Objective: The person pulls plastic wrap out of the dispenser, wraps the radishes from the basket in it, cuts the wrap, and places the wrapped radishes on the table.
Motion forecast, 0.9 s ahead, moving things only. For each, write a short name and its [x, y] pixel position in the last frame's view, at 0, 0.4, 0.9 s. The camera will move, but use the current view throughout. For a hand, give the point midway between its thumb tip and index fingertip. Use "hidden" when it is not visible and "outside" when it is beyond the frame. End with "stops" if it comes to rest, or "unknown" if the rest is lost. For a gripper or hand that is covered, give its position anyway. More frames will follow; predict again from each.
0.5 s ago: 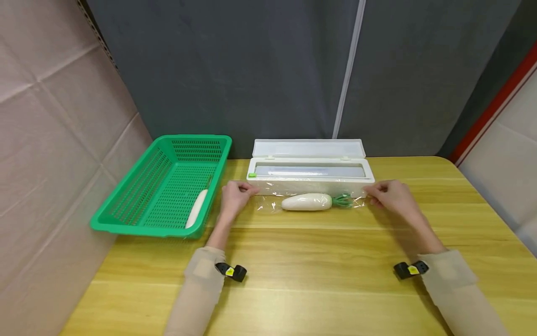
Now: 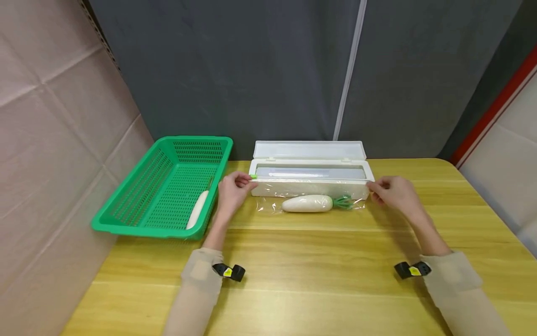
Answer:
right hand: [372, 189] [356, 183] [333, 183]

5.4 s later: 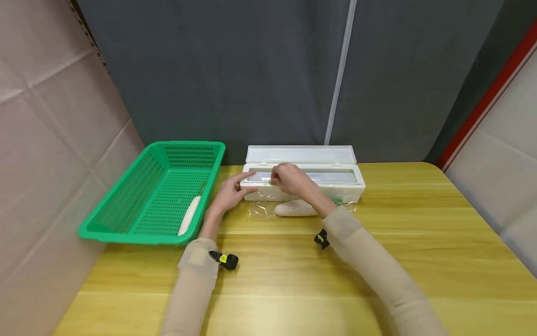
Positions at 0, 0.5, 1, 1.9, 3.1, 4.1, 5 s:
small green slide cutter: [272, 181] [291, 181] [300, 180] [325, 179] [353, 179] [358, 180] [357, 179]
right hand: [271, 182] [291, 182] [300, 183] [326, 182] [355, 181] [361, 180] [361, 178]

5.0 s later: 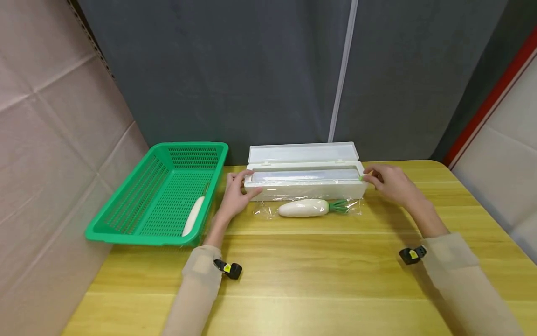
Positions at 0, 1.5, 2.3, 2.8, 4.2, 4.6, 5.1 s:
clear plastic wrap sheet: [307, 198] [307, 199] [308, 201] [308, 207] stops
left hand: [257, 181] [258, 193] [258, 198] [258, 203] [259, 219] stops
right hand: [366, 177] [356, 183] [356, 187] [359, 192] [353, 213] stops

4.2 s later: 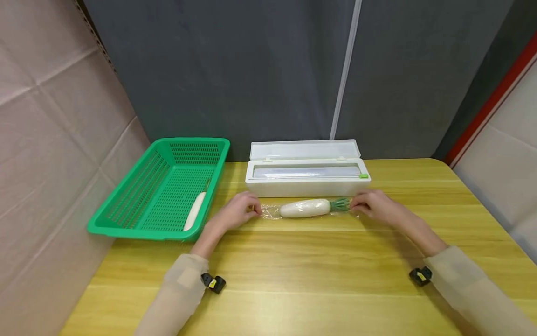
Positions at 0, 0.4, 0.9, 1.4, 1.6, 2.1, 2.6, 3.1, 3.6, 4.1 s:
white radish with green leaves: [311, 207] [311, 207] [310, 207] [310, 204] [309, 204] [310, 204] [311, 206] [311, 208] [312, 199] [313, 192]
clear plastic wrap sheet: [308, 207] [307, 207] [308, 207] [307, 204] [307, 204] [308, 204] [309, 206] [310, 208] [312, 199] [314, 192]
left hand: [259, 216] [261, 215] [262, 215] [264, 210] [263, 207] [277, 203] [284, 211] [282, 213] [279, 207] [278, 202]
right hand: [353, 211] [353, 210] [351, 212] [349, 202] [345, 199] [332, 201] [334, 207] [336, 211] [339, 202] [342, 193]

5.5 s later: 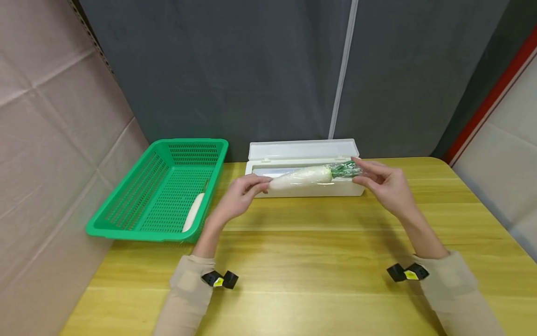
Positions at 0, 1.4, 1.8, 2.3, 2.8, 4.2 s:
left hand: [269, 184] [265, 178] [263, 176] [260, 175] [262, 174] [291, 199]

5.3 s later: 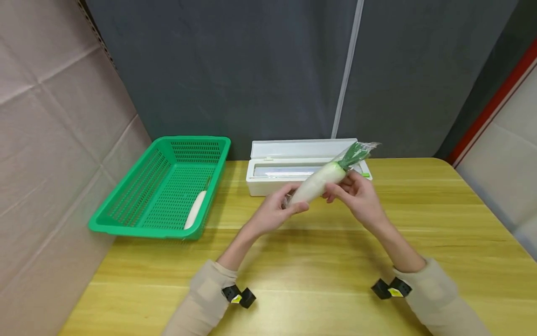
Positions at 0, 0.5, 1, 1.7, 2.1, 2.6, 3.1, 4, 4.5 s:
white radish with green leaves: [325, 178] [332, 172] [349, 162] [374, 152] [383, 150] [396, 152] [405, 155] [423, 168] [433, 176]
clear plastic wrap sheet: [326, 178] [333, 172] [350, 162] [374, 152] [384, 150] [397, 152] [405, 155] [423, 170] [434, 179]
left hand: [309, 197] [305, 195] [293, 192] [269, 179] [263, 178] stops
right hand: [329, 182] [339, 174] [359, 162] [379, 152] [390, 149] [401, 150] [412, 151] [427, 158] [435, 166]

